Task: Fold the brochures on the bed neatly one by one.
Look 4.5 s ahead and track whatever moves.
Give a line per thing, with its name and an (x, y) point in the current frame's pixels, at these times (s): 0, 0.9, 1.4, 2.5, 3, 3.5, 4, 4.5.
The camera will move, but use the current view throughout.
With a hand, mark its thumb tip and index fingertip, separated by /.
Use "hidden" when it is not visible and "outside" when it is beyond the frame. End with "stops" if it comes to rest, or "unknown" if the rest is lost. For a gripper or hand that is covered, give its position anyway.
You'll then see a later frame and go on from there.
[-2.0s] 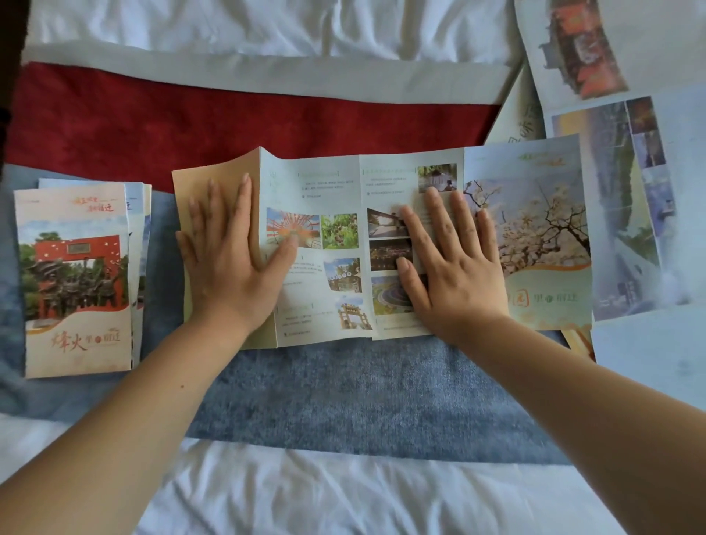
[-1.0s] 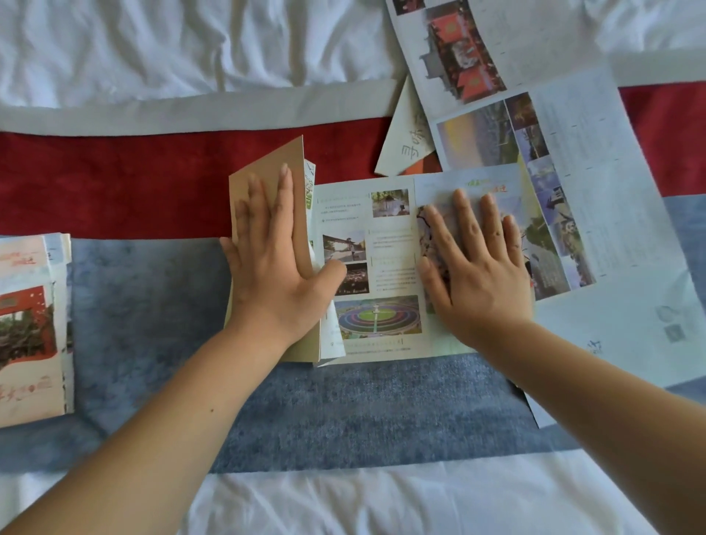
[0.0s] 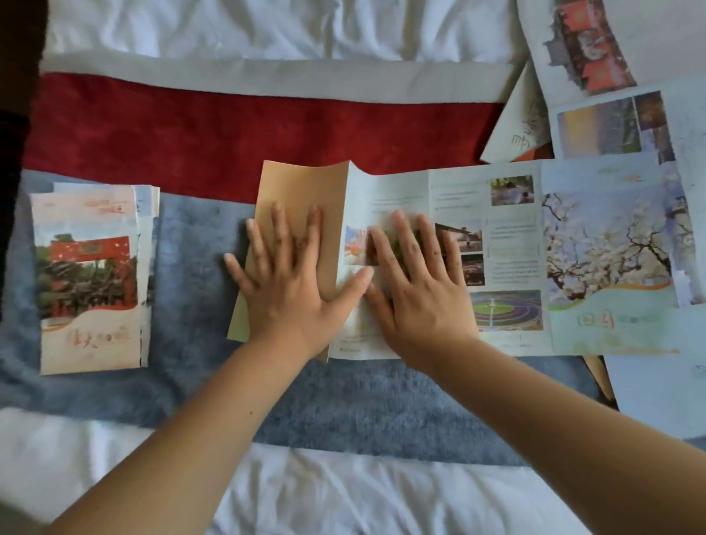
white blossom brochure with tan back: (452, 260) (447, 265) (470, 262) (565, 266) (552, 266) (411, 261) (345, 267) (346, 268)
left hand: (367, 267)/(310, 203) (356, 284)/(311, 214) (372, 279)/(328, 211) (573, 290)/(525, 215) (549, 281)/(508, 219) (410, 276)/(370, 218) (353, 283)/(299, 231) (363, 280)/(298, 225)
right hand: (370, 279)/(383, 226) (377, 278)/(371, 232) (553, 278)/(578, 223) (579, 280)/(594, 230) (589, 285)/(611, 238) (445, 288)/(456, 237) (378, 291)/(388, 238) (380, 289)/(395, 237)

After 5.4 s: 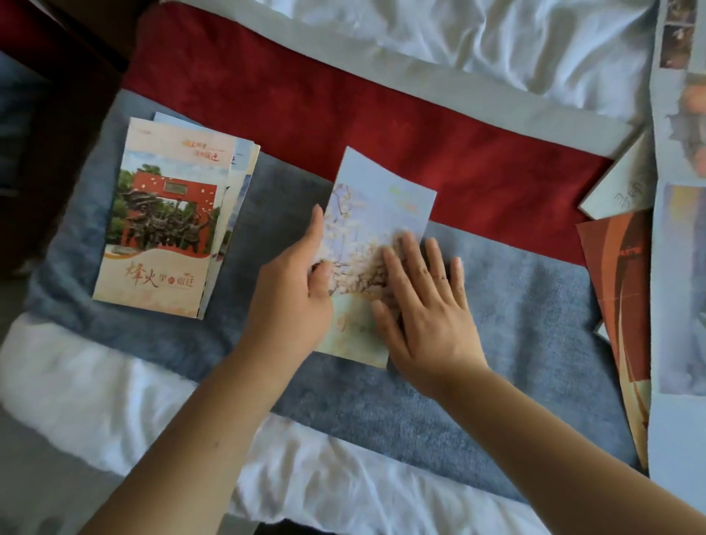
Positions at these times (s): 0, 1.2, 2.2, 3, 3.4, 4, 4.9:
white blossom brochure with tan back: (370, 259) (170, 211) (167, 208) (196, 210) (180, 207) (170, 214) (170, 214)
pale blue horse statue brochure: (682, 243) (682, 243) (682, 243) (682, 243) (682, 243) (682, 243) (643, 241)
left hand: (325, 266)/(316, 207) (140, 247)/(158, 226) (187, 282)/(144, 214) (187, 258)/(196, 245) (185, 267)/(156, 217) (455, 236)/(427, 166) outside/(694, 204)
right hand: (381, 300)/(395, 246) (176, 266)/(172, 219) (191, 245)/(158, 171) (217, 225)/(195, 187) (199, 246)/(181, 185) (537, 258)/(572, 197) (597, 400)/(589, 349)

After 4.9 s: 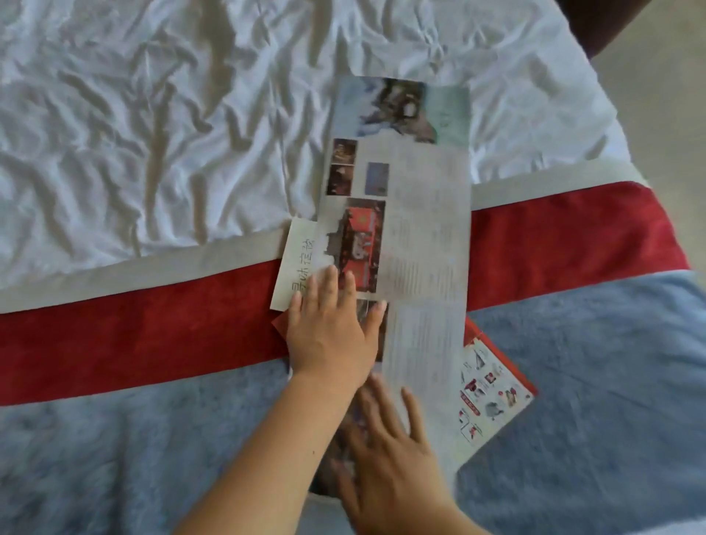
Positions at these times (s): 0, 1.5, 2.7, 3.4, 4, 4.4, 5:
pale blue horse statue brochure: (395, 270) (242, 398) (158, 426) (196, 414) (277, 391) (326, 380) (316, 390)
left hand: (380, 298)/(347, 262) (145, 401)/(130, 358) (107, 433)/(63, 392) (97, 431)/(48, 391) (191, 428)/(162, 363) (253, 410)/(223, 352) (243, 405)/(229, 363)
right hand: (330, 478)/(337, 417) (313, 392)/(309, 341) (136, 437)/(149, 380) (167, 428)/(181, 367) (267, 391)/(272, 341) (277, 391)/(276, 344) (269, 402)/(263, 360)

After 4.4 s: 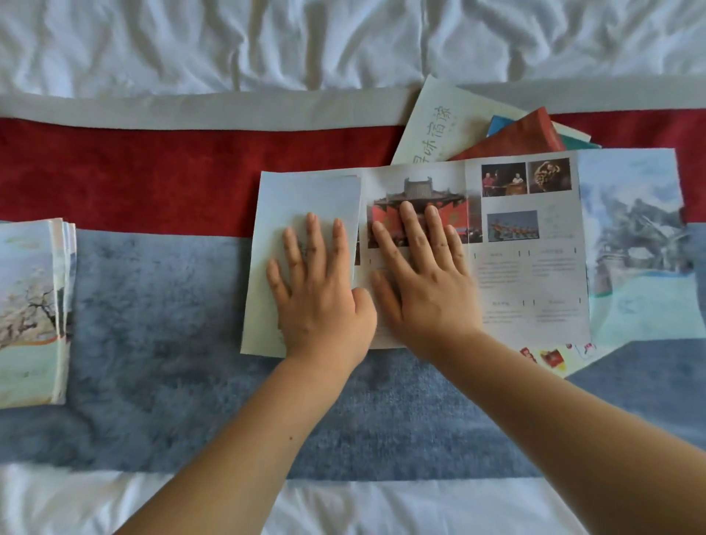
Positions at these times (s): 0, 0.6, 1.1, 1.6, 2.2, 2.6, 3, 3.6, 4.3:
pale blue horse statue brochure: (469, 254) (450, 264) (319, 281) (312, 283) (306, 283) (310, 285) (331, 280) (371, 285) (433, 284)
left hand: (350, 283)/(331, 214) (338, 277)/(327, 231) (214, 304)/(197, 261) (204, 311)/(166, 258) (206, 311)/(158, 252) (214, 307)/(173, 245) (252, 306)/(208, 246) (302, 299)/(257, 240) (437, 303)/(386, 239)
right hand: (379, 270)/(384, 220) (371, 277)/(367, 234) (313, 312)/(315, 258) (309, 312)/(314, 259) (288, 280)/(308, 223) (287, 280)/(308, 222) (328, 272)/(315, 237) (412, 289)/(423, 239) (439, 294)/(446, 240)

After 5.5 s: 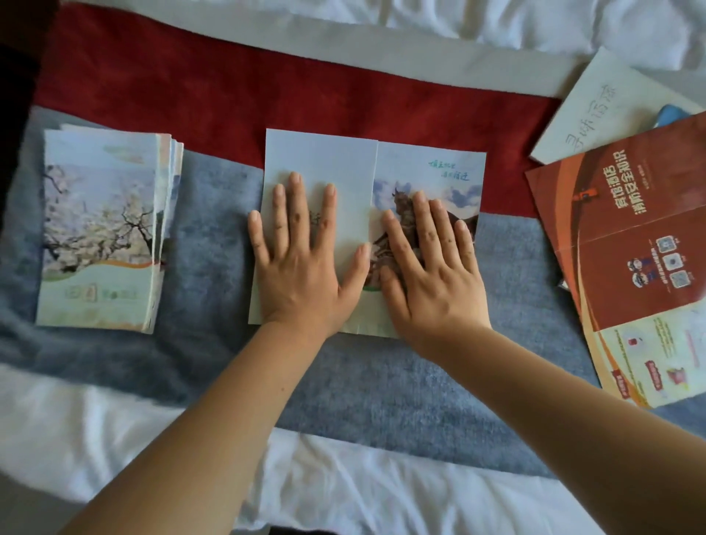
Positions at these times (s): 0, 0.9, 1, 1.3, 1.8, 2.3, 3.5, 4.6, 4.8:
pale blue horse statue brochure: (368, 237) (347, 211) (348, 208) (324, 203) (231, 174) (147, 207) (119, 224) (105, 236) (105, 236)
left hand: (362, 244)/(325, 185) (361, 212)/(309, 147) (363, 211)/(312, 141) (337, 192)/(318, 140) (177, 181)/(145, 107) (84, 214)/(62, 153) (80, 256)/(89, 224) (224, 237)/(197, 184) (351, 220)/(326, 168)
right hand: (390, 264)/(398, 208) (371, 214)/(392, 160) (368, 211)/(386, 157) (335, 209)/(339, 157) (223, 196)/(232, 136) (129, 243)/(136, 187) (133, 256)/(96, 196) (271, 228)/(273, 157) (386, 212)/(403, 142)

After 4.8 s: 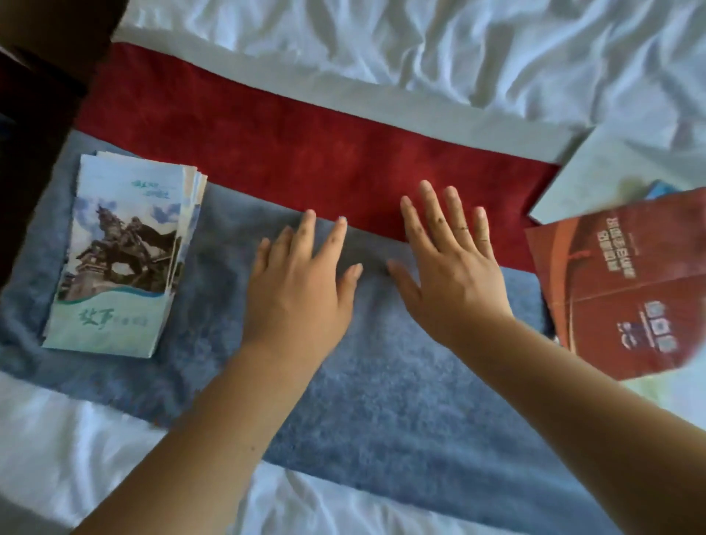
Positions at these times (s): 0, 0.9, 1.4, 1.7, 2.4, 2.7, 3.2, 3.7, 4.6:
red fire safety brochure: (629, 298) outside (568, 307) (470, 289) (396, 246) (387, 237) (377, 226) (311, 206) (282, 226)
left hand: (358, 263)/(339, 212) (651, 292)/(649, 249) (527, 241)/(535, 182) (469, 233)/(466, 181) (353, 271)/(342, 219) (368, 250)/(342, 198) (343, 237)/(340, 171) (256, 240)/(263, 170) (255, 247)/(242, 202)
right hand: (391, 257)/(411, 194) (677, 289)/(696, 245) (604, 279)/(594, 250) (508, 302)/(514, 265) (411, 274)/(443, 234) (399, 260)/(431, 213) (365, 252)/(383, 206) (311, 237)/(318, 186) (276, 252)/(291, 203)

